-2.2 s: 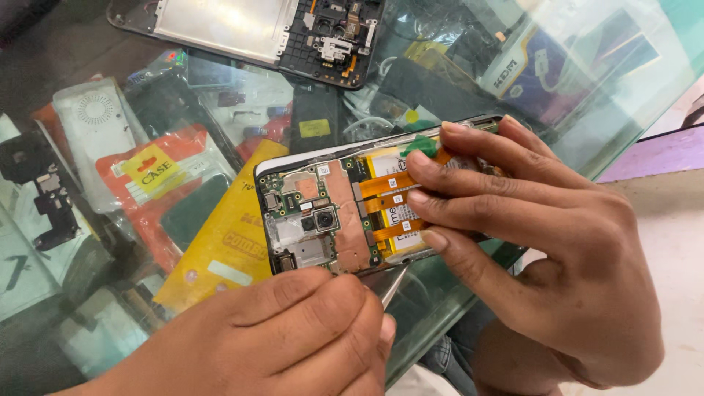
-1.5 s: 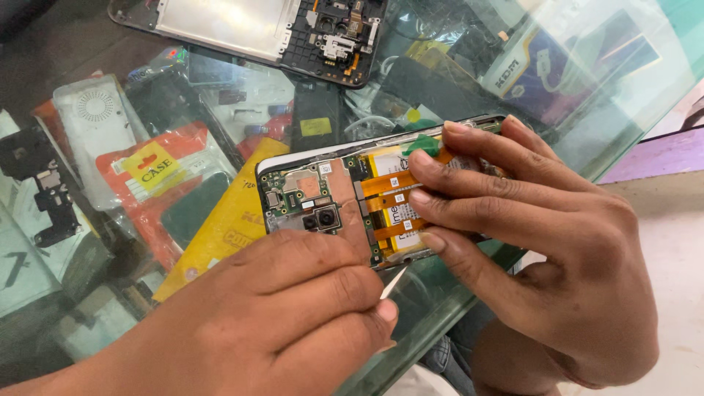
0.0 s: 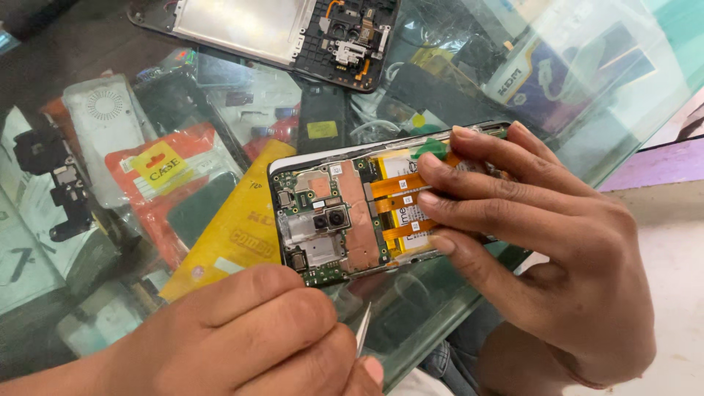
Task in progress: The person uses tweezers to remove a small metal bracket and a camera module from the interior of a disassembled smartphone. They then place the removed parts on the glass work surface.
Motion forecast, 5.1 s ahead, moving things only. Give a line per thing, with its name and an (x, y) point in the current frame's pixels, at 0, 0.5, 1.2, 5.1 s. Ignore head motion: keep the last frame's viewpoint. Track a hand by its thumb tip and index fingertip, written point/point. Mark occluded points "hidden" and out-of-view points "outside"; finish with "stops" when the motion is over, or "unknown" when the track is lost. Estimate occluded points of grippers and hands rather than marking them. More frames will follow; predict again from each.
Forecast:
metal tweezers: (359, 346) (358, 356) (359, 338) (388, 328)
left hand: (373, 346)/(339, 341) (365, 376)/(312, 364) (344, 376)/(300, 369) (312, 345)/(310, 342)
right hand: (435, 237)/(430, 195) (451, 247)/(442, 210) (462, 169)/(452, 110) unknown

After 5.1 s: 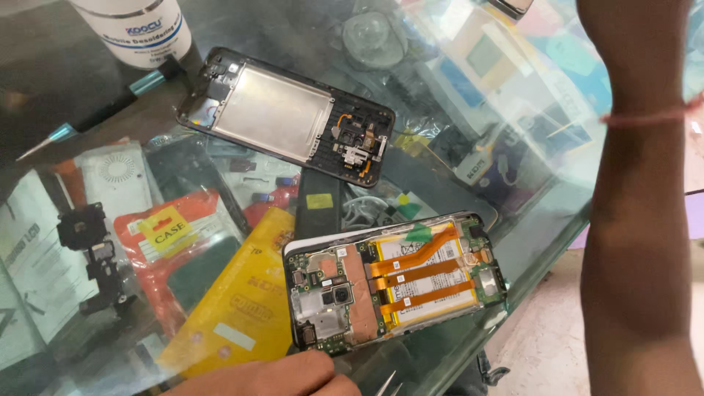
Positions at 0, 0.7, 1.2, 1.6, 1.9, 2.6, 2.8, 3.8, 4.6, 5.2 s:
opened smartphone with exposed battery and orange cables: (394, 283) (405, 292) (407, 297) (408, 301) (406, 304) (405, 300) (406, 299) (406, 297) (409, 294) (412, 294)
metal tweezers: (384, 388) outside (207, 361) (215, 349) (216, 360) (187, 344) (176, 322) (157, 349) (157, 341) (173, 329)
left hand: outside outside (289, 328)/(278, 309) (291, 326)/(282, 307) (293, 329)/(281, 311) (277, 318)/(269, 301) (263, 306)/(251, 302) (256, 335)/(212, 338) (252, 334)/(208, 340) (257, 324)/(232, 330)

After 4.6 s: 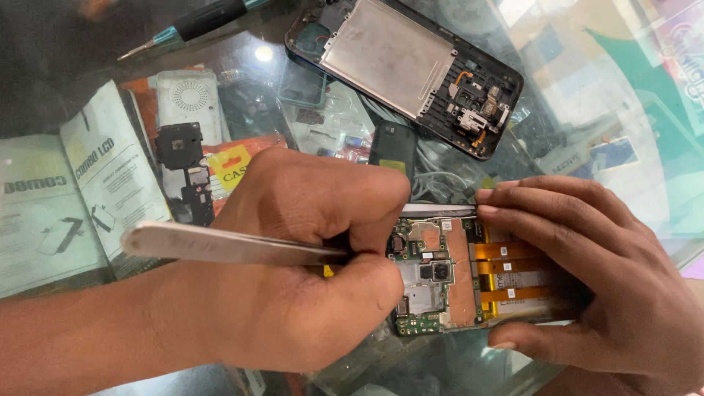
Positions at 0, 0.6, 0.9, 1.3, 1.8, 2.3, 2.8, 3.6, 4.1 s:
opened smartphone with exposed battery and orange cables: (489, 267) (492, 268) (492, 266) (491, 268) (490, 268) (490, 261) (489, 262) (493, 251) (495, 255)
metal tweezers: (269, 251) (283, 243) (262, 234) (263, 255) (261, 269) (267, 258) (240, 195) (387, 254) (400, 249)
left hand: (373, 266)/(327, 262) (379, 256)/(345, 258) (371, 247)/(334, 248) (373, 256)/(337, 257) (376, 266)/(343, 260) (379, 258)/(346, 253) (390, 207)/(368, 209) (410, 321)/(424, 169) (406, 315)/(439, 183)
right hand: (494, 344)/(490, 201) (492, 347)/(491, 203) (494, 345)/(491, 202) (494, 349)/(490, 203) (492, 346)/(491, 202) (492, 341)/(493, 201) (492, 340)/(495, 198) (485, 324)/(519, 193) (497, 312)/(533, 187)

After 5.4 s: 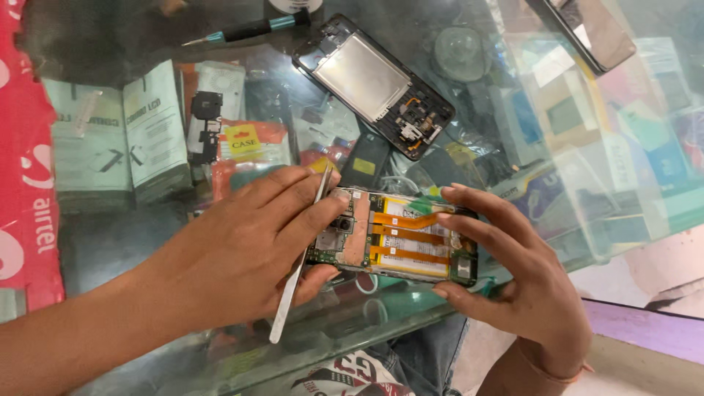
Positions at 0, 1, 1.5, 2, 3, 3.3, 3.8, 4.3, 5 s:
opened smartphone with exposed battery and orange cables: (391, 235) (388, 219) (396, 228) (385, 274) (359, 262) (354, 256) (369, 266) stops
metal tweezers: (300, 259) (160, 107) (139, 138) (115, 175) stops
black plastic speaker bracket: (206, 126) (206, 126) (217, 128) (276, 158) (282, 145) (276, 132) (291, 204) (234, 108) (318, 220)
left hand: (323, 274)/(334, 195) (151, 110)/(149, 86) (192, 159)/(206, 101) (257, 196)/(271, 141) (249, 163)/(246, 148) (238, 148)/(234, 134) (271, 232)/(256, 224) (216, 150)/(200, 133) (277, 220)/(291, 198)
right hand: (441, 288)/(444, 215) (451, 281)/(468, 199) (440, 299)/(480, 223) (427, 357)/(441, 326) (389, 344)/(362, 273) (361, 356)/(351, 267) (357, 365)/(361, 269) (370, 354)/(375, 268) (382, 318)/(387, 250)

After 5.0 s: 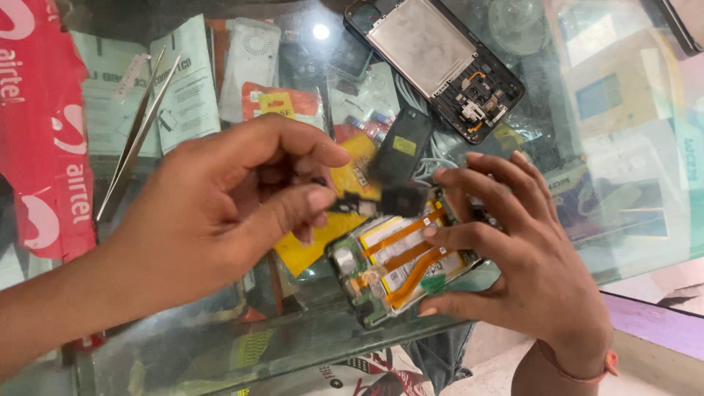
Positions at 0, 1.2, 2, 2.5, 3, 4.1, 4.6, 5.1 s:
opened smartphone with exposed battery and orange cables: (411, 251) (426, 227) (426, 224) (425, 224) (425, 225) (425, 223) (428, 225) (426, 230)
black plastic speaker bracket: (366, 202) (357, 252) (359, 252) (356, 247) (359, 250) (329, 211) (347, 221) (355, 241)
left hand: (317, 199)/(333, 174) (359, 304)/(352, 197) (358, 313)/(351, 208) (357, 308)/(349, 213) (355, 304)/(356, 198) (287, 264)/(324, 185) (317, 260)/(315, 216) (353, 263)/(361, 193)
right hand: (419, 311)/(430, 237) (416, 290)/(438, 218) stops

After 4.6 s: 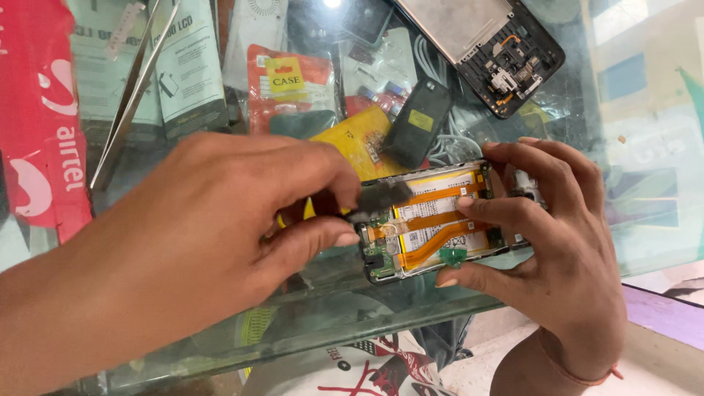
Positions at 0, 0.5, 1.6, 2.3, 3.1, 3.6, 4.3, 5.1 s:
black plastic speaker bracket: (363, 209) (372, 231) (373, 228) (381, 240) (384, 236) (384, 234) (383, 231) (379, 228)
left hand: (333, 251)/(332, 203) (373, 256)/(383, 179) (381, 288)/(376, 204) (382, 290)/(391, 184) (362, 325)/(363, 221) (362, 311)/(369, 202) (360, 297)/(344, 220) (363, 294)/(350, 220)
right hand: (438, 282)/(468, 207) (439, 284)/(465, 207) (437, 281)/(464, 204) (439, 280)/(465, 203) (441, 283)/(468, 207) (445, 285)/(470, 206) (444, 283)/(471, 205) (416, 294)/(406, 249)

